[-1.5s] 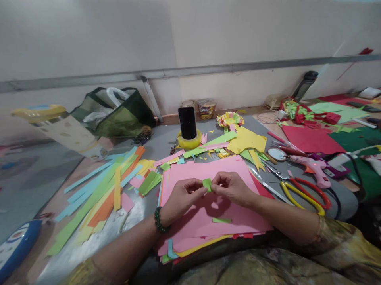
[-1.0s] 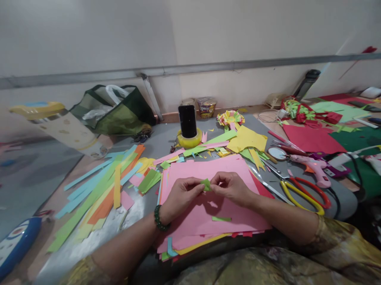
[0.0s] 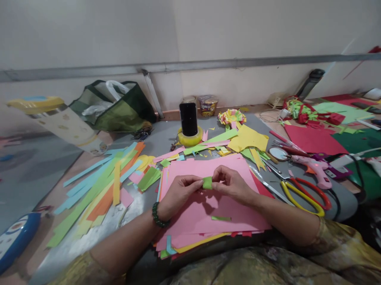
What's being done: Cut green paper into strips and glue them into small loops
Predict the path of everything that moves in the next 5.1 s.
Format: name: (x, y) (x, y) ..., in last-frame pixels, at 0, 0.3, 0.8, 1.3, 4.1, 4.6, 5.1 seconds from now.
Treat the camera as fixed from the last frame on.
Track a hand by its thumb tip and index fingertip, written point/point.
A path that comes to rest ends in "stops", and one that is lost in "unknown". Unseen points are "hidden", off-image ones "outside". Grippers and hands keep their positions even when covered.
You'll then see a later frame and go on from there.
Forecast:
pink hot glue gun: (316, 167) (316, 167) (316, 167) (316, 167) (332, 163) (334, 170) hidden
short green paper strip: hidden hidden hidden hidden (194, 187) (193, 182) (203, 196)
short green paper strip: hidden hidden hidden hidden (198, 179) (190, 176) (194, 175)
left hand: (208, 181)/(208, 189) (214, 185)/(211, 192) (213, 185)/(209, 194) (215, 188)/(210, 197) (197, 185)/(192, 186) (188, 177)/(184, 183) (201, 194)/(202, 197)
right hand: (207, 185)/(214, 182) (207, 184)/(216, 178) (207, 184)/(215, 179) (206, 185)/(214, 181) (322, 167)/(336, 177) (317, 175)/(317, 191) unknown

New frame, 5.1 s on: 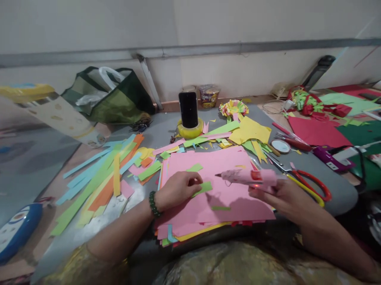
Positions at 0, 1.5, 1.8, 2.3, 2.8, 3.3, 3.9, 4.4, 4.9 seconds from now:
pink hot glue gun: hidden (251, 185) (358, 151) (320, 155) (323, 157) stops
short green paper strip: (204, 188) (204, 187) (199, 180) (197, 172) (201, 171) (204, 175) (208, 175) (209, 177) (211, 180)
left hand: (202, 186)/(203, 188) (199, 184)/(202, 186) (203, 176)/(201, 180) (207, 174)/(199, 171) (206, 172)/(197, 172) (207, 177)/(203, 178) (211, 179)/(211, 188) (210, 181)/(214, 188) (208, 183)/(214, 188)

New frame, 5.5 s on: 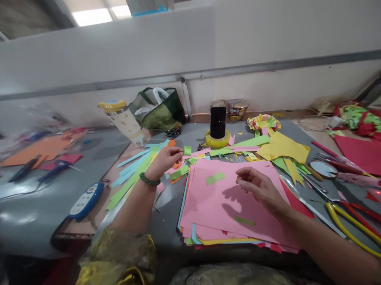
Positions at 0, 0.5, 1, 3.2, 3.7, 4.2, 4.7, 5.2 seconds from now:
pink hot glue gun: (366, 182) (366, 182) (366, 182) (261, 198) (325, 191) outside outside outside
short green paper strip: (188, 150) (217, 173) stops
short green paper strip: (215, 178) (215, 178) (215, 178) (230, 194) (230, 194) (227, 188) (227, 181) (231, 184)
left hand: (185, 154)/(185, 158) (180, 171)/(175, 171) (177, 171)/(175, 172) (225, 194)/(227, 202) (224, 194)/(227, 202) (227, 187)/(223, 188) (232, 187)/(224, 181) (239, 186)/(224, 189)
right hand: (237, 180)/(236, 175) (236, 183)/(236, 181) (234, 185)/(236, 185) (253, 205)/(264, 212) unknown

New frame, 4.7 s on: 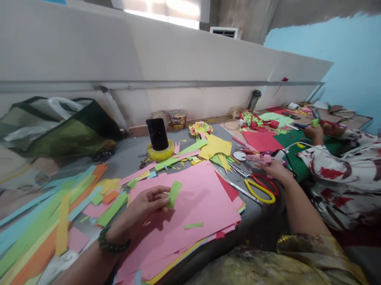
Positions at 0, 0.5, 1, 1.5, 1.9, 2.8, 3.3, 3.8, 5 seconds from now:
short green paper strip: (174, 194) (173, 196) (169, 202) (174, 198) (175, 199) (176, 201) (139, 181) hidden hidden
left hand: (174, 200)/(170, 195) (177, 197)/(167, 206) (177, 201)/(172, 209) (179, 202)/(178, 210) (178, 204)/(179, 213) (183, 205)/(182, 208) (145, 185)/(142, 190) (112, 202)/(103, 207) (106, 197)/(87, 211)
right hand: (251, 163)/(267, 170) (250, 179)/(248, 182) (181, 207)/(177, 212) (174, 199)/(187, 198) (176, 200)/(185, 194) (177, 198)/(183, 188) (180, 195)/(180, 187) (180, 197)/(181, 195) (164, 209)/(171, 211)

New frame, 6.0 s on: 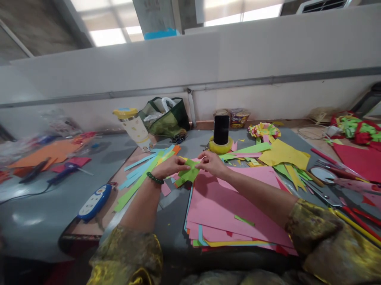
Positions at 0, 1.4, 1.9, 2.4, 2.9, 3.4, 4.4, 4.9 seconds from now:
pink hot glue gun: (360, 186) (360, 186) (377, 192) (378, 190) (260, 189) (261, 192) outside outside
short green paper strip: (192, 164) (221, 180) (231, 193) (234, 195) (233, 193) (233, 193) (226, 177) (226, 176)
left hand: (194, 169)/(180, 171) (224, 181)/(218, 185) (232, 196)/(233, 187) (229, 193)/(234, 191) (229, 193)/(233, 194) (228, 193)/(232, 193) (232, 176)/(220, 180) (229, 178)/(219, 177)
right hand: (193, 167)/(198, 160) (242, 206)/(239, 199) (367, 203)/outside (353, 191)/(372, 215) (258, 198)/(258, 204) (257, 201)/(254, 201) (367, 192)/outside (367, 201)/(367, 205)

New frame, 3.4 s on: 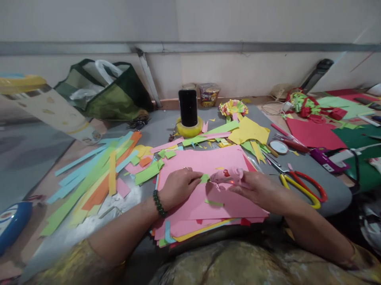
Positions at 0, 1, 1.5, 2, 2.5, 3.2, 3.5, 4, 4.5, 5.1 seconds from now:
pink hot glue gun: (229, 177) (320, 156) (323, 160) stops
short green paper strip: (204, 178) (192, 166) (192, 164) (193, 166) (197, 165) (194, 164) (196, 162) (198, 164) (199, 166) (198, 169)
left hand: (199, 179)/(203, 178) (198, 165)/(187, 170) (196, 167)/(185, 166) (197, 168)/(186, 168) (201, 175)/(201, 158) (195, 163)/(192, 167) (199, 166)/(197, 166) (201, 169)/(199, 172) (200, 173)/(199, 174) (199, 168)/(195, 172)
right hand: (225, 185)/(223, 183) (308, 159)/(317, 170) (311, 169)/(309, 171) (198, 173)/(195, 178) (199, 160)/(204, 164) (201, 171)/(197, 175) (198, 164)/(203, 169) (198, 163)/(205, 166) (198, 165)/(205, 160) (196, 169)/(203, 165)

